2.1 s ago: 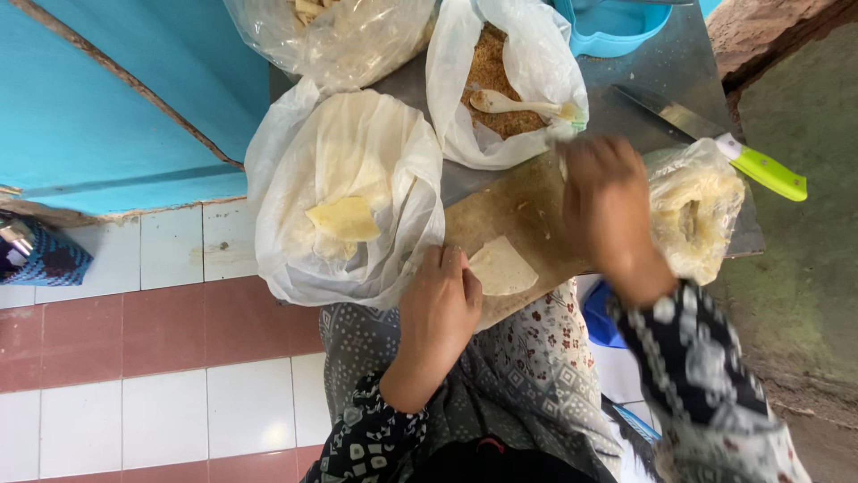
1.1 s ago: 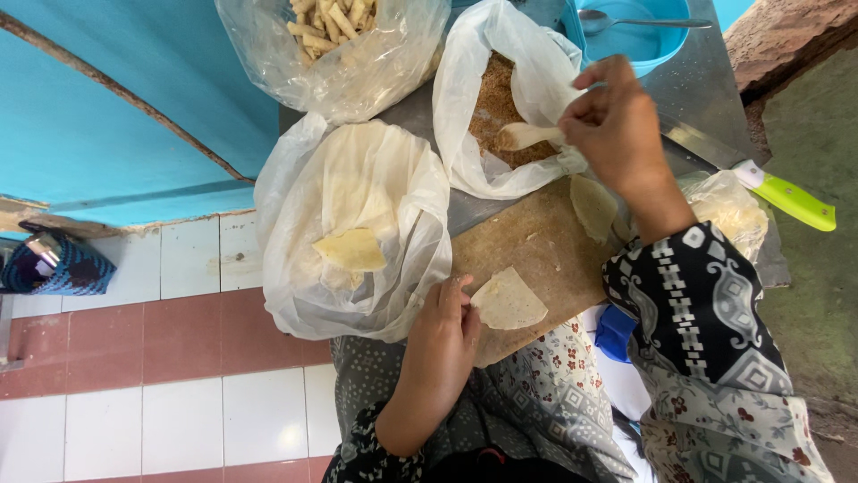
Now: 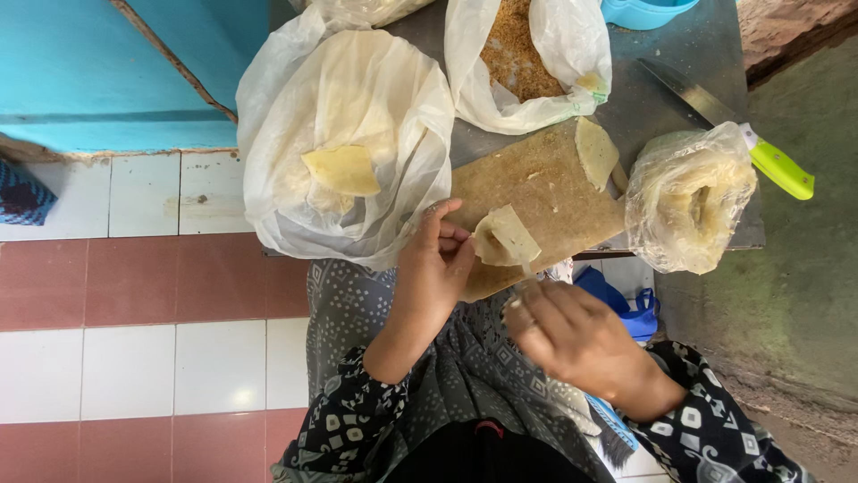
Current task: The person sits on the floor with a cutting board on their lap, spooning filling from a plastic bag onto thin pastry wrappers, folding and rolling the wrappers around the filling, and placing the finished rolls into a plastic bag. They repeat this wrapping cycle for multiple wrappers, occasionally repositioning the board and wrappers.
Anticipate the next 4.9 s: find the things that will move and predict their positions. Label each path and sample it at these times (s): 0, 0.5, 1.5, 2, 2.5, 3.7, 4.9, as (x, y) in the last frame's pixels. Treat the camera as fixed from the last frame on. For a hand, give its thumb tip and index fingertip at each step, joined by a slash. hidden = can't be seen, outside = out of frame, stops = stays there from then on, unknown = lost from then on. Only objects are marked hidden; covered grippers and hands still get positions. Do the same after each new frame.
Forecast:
white plastic spoon: (520, 266) (566, 188) (565, 180) stops
thin triangular pastry wrapper: (505, 239) (508, 239) (502, 237) (505, 231) (504, 230) (500, 229) (506, 211)
left hand: (471, 243)/(459, 204) (489, 245)/(480, 202) (496, 244)/(500, 219) (491, 267)/(503, 237) (498, 263)/(504, 237) (496, 219)/(495, 208) (492, 218)/(510, 182)
right hand: (528, 324)/(522, 305) (591, 207)/(606, 201) (510, 235)/(529, 193) (526, 274)/(521, 242) (521, 246)/(550, 219) (519, 228)/(536, 190) (513, 226)/(536, 189)

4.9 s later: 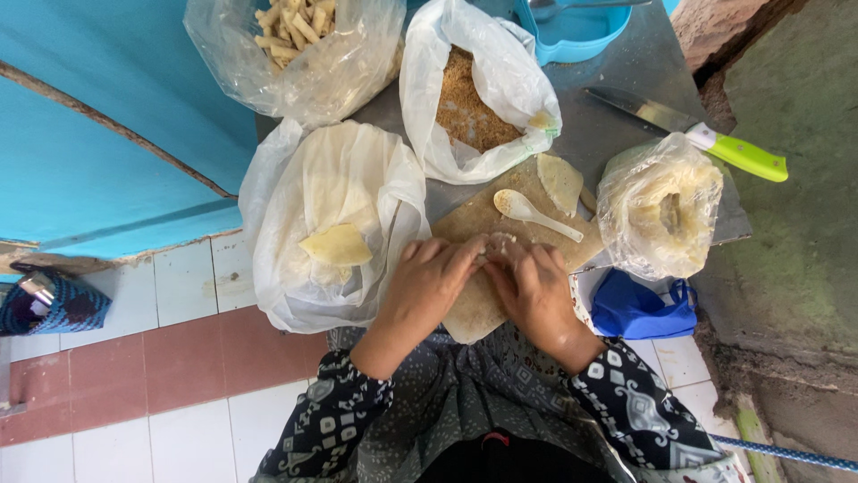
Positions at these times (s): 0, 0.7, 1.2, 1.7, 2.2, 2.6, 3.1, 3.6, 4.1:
thin triangular pastry wrapper: hidden hidden hidden hidden hidden hidden (483, 232) (505, 255) (485, 266)
small stack of yellowish pastry wrappers: (337, 244) (337, 244) (337, 244) (337, 244) (340, 236) (376, 243) (355, 249) (352, 258) (352, 258)
left hand: (471, 266)/(479, 233) (458, 277)/(445, 231) (297, 318)/(226, 304) (265, 269)/(240, 253) (236, 321)/(201, 308) (351, 272)/(347, 255) (359, 273)/(347, 258) (477, 257)/(468, 250) (467, 272)/(453, 256)
right hand: (491, 270)/(500, 237) (491, 276)/(498, 231) (461, 217)/(465, 168) unknown

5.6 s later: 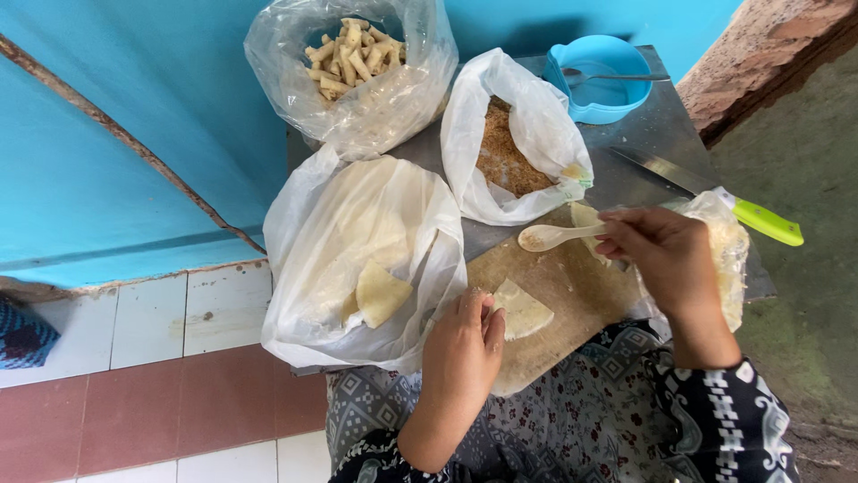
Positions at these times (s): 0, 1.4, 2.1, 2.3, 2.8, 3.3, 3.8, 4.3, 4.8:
white plastic spoon: (563, 235) (511, 160) (560, 282) (551, 315) (538, 333) (571, 254) (579, 250) stops
left hand: (500, 312)/(488, 307) (489, 320)/(483, 291) (485, 321)/(477, 289) (488, 320)/(479, 288) (496, 322)/(485, 287) (506, 323)/(499, 293) (509, 323)/(506, 317) (506, 325)/(504, 308) (506, 337)/(511, 323)
right hand: (619, 221)/(611, 212) (546, 149)/(538, 153) (625, 276)/(613, 272) (611, 325)/(605, 316) (571, 381)/(571, 369) (602, 293)/(613, 248) (555, 321)/(573, 266) (519, 317)/(526, 258) (537, 338)/(526, 320)

